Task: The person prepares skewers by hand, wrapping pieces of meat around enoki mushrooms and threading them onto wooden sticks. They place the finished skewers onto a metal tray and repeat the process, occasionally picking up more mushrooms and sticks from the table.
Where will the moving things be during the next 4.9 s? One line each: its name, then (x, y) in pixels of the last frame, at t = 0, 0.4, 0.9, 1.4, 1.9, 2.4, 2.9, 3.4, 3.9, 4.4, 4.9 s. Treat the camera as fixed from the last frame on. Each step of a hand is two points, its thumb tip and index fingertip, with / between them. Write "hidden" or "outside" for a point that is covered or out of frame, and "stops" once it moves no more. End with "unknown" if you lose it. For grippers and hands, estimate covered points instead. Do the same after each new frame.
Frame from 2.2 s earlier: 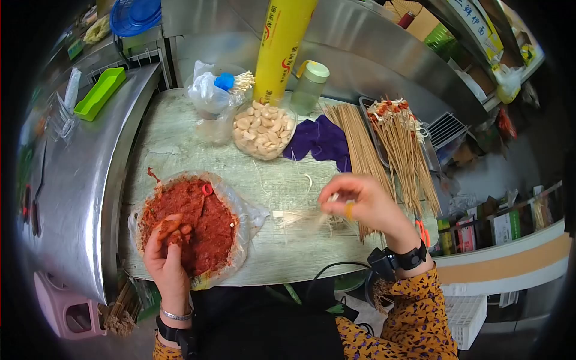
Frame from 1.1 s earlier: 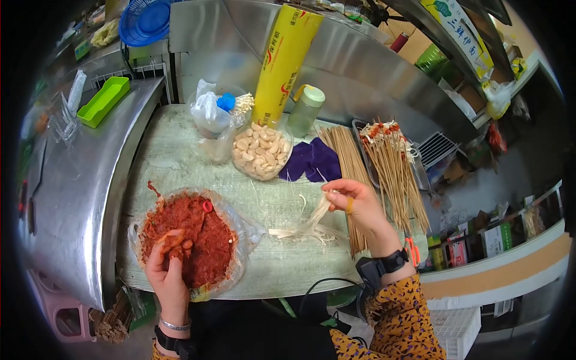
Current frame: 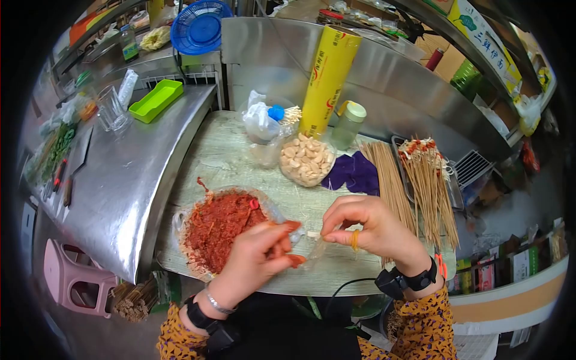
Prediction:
enoki mushroom bunch: (319, 245) (304, 241) (297, 237) (302, 244) (309, 263) (311, 263) (311, 263) (309, 265) (267, 256) (278, 242) (277, 235)
piece of red marinated meat: hidden hidden hidden hidden hidden hidden (230, 220) (230, 230) (250, 247) (257, 247) (257, 241)
left hand: (294, 260)/(298, 230) (297, 252)/(300, 239) (289, 243)/(288, 233) (255, 254)/(256, 228) (219, 233)/(220, 227) (245, 216)/(240, 209) (223, 227)/(231, 224) (233, 235)/(243, 228) (250, 245)/(261, 236) (256, 255)/(259, 242) (254, 248)/(252, 233)
right hand: (332, 238)/(331, 231) (318, 245)/(318, 238) (303, 240)/(303, 232) (311, 243)/(311, 239) (312, 264)/(314, 260) (313, 265)/(315, 261) (313, 266)/(316, 261) (311, 269)/(312, 265) (281, 267)/(279, 259) (306, 236)/(310, 229) (400, 207)/(404, 203)

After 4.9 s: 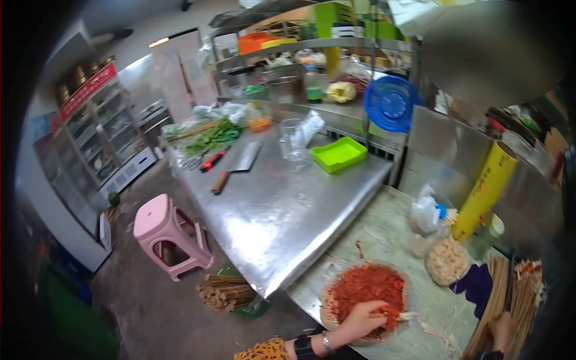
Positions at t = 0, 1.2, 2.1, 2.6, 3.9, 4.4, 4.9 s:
enoki mushroom bunch: (407, 316) (406, 301) (406, 310) (405, 297) (409, 295) (524, 262) hidden
piece of red marinated meat: (390, 314) (388, 304) (391, 311) (389, 306) (392, 304) (516, 266) hidden
pair of wooden skewers: hidden (454, 340) (473, 335) (456, 336) outside (513, 317) (528, 309)
left hand: (384, 319)/(388, 307) (382, 310)/(390, 298) (383, 318)/(394, 305) (386, 308)/(391, 298) (382, 314)/(390, 301) (379, 301)/(383, 281) (382, 304)/(386, 285)
right hand: (494, 324)/(497, 321) (430, 337)/(423, 332) (456, 327)/(446, 323) (450, 332)/(440, 328) (405, 337)/(408, 327) (519, 326)/(520, 315) (535, 301)/(534, 296)

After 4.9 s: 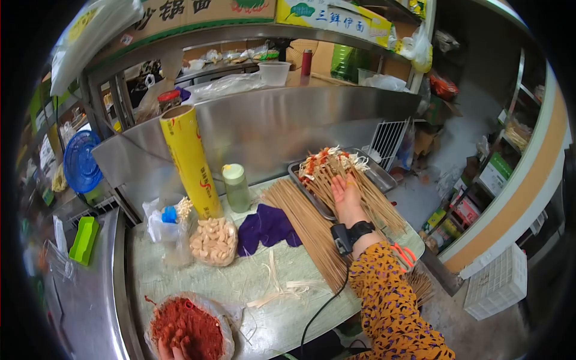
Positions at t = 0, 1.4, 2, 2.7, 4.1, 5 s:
enoki mushroom bunch: hidden hidden (257, 302) (270, 282) (214, 324) (253, 328)
left hand: (174, 343)/(163, 326) (180, 345)/(172, 331) (180, 345)/(174, 333) (179, 345)/(174, 331) (201, 333)/(196, 322) (166, 349)/(163, 343)
right hand: (350, 176)/(345, 173) (291, 234)/(291, 232) (262, 308)/(259, 307) (284, 269)/(276, 267) (229, 325)/(216, 302) (255, 331)/(254, 327)

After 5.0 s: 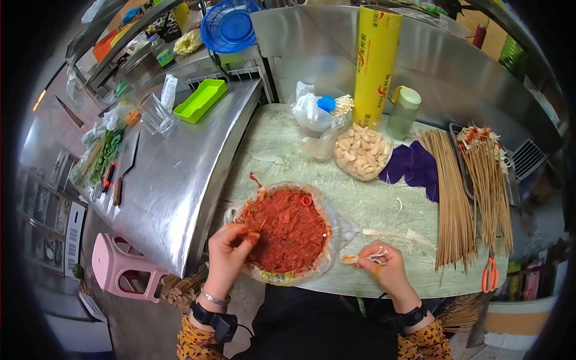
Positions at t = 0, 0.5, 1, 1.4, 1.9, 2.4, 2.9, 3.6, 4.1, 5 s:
enoki mushroom bunch: (362, 258) (363, 259) (363, 260) (361, 260) (360, 262) (359, 264) (358, 265) (322, 256) (324, 236) (325, 236)
piece of red marinated meat: hidden hidden (276, 217) (278, 228) (279, 228) (286, 234) (286, 234) (299, 253) (302, 242) (303, 240)
left hand: (252, 239)/(253, 231) (287, 220)/(278, 214) (272, 219)/(280, 220) (277, 235)/(287, 215) (272, 233)/(280, 223) (276, 239)/(283, 226) (286, 241)/(292, 233) (299, 247)/(315, 247) (299, 245)/(307, 238) (300, 246)/(303, 232)
right hand: (360, 262)/(363, 258) (362, 262)/(364, 261) (361, 264)/(364, 262) (360, 265)/(363, 262) (359, 265)/(363, 262) (361, 266)/(364, 264) (360, 267)/(362, 264) (324, 263)/(325, 258) (409, 208)/(410, 196) (458, 207)/(459, 210)

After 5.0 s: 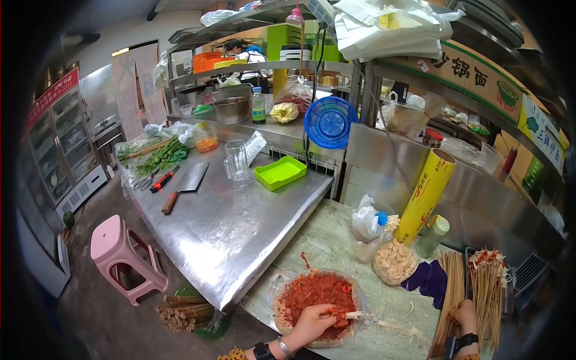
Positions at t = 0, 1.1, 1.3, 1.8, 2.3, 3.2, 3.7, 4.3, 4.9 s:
enoki mushroom bunch: (357, 315) (344, 296) (349, 303) (356, 310) (356, 308) (350, 296) (352, 292) (374, 287) hidden
piece of red marinated meat: (339, 314) (329, 303) (332, 308) (339, 311) (338, 310) (334, 302) (336, 299) (365, 293) hidden
pair of wooden skewers: hidden (401, 319) (401, 336) (418, 312) (423, 314) (382, 333) (369, 358) (417, 332) (496, 292)
left hand: (336, 318)/(341, 309) (327, 305)/(332, 296) (329, 310)/(334, 299) (336, 317)/(342, 308) (334, 316)/(342, 306) (331, 310)/(335, 299) (330, 310)/(335, 297) (318, 300)/(320, 285) (334, 309)/(336, 292)
right hand: (456, 313)/(456, 316) (395, 320)/(392, 318) (369, 336)/(364, 334) (404, 307)/(393, 307) (400, 308)/(390, 310) (390, 324)/(377, 323) (357, 340)/(356, 329) (407, 333)/(403, 327) (502, 280)/(501, 276)

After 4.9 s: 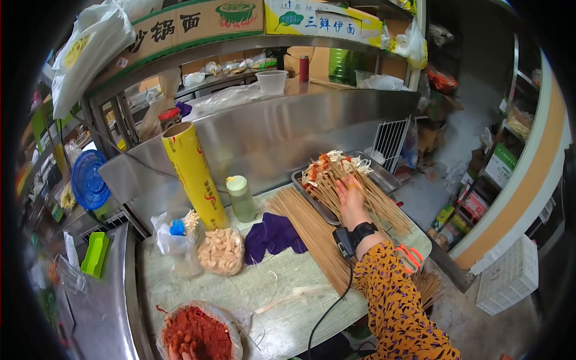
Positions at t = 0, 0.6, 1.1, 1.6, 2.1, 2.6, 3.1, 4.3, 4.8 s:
enoki mushroom bunch: hidden hidden (300, 282) (268, 299) (234, 340) (229, 338) (248, 336) (266, 335) (267, 336)
left hand: (185, 350)/(176, 335) (185, 349)/(178, 337) (186, 350)/(180, 338) (201, 347)/(198, 339) (239, 349)/(236, 339) (222, 348)/(217, 335) (198, 356)/(190, 342) (194, 345)/(188, 343) (200, 358)/(195, 355)
right hand: (351, 177)/(348, 173) (290, 283)/(286, 278) (308, 280)/(304, 278) (275, 296)/(273, 293) (246, 341)/(239, 337) (226, 350)/(220, 337) (249, 338)/(248, 334) (269, 337)/(268, 334) (269, 338)/(269, 335)

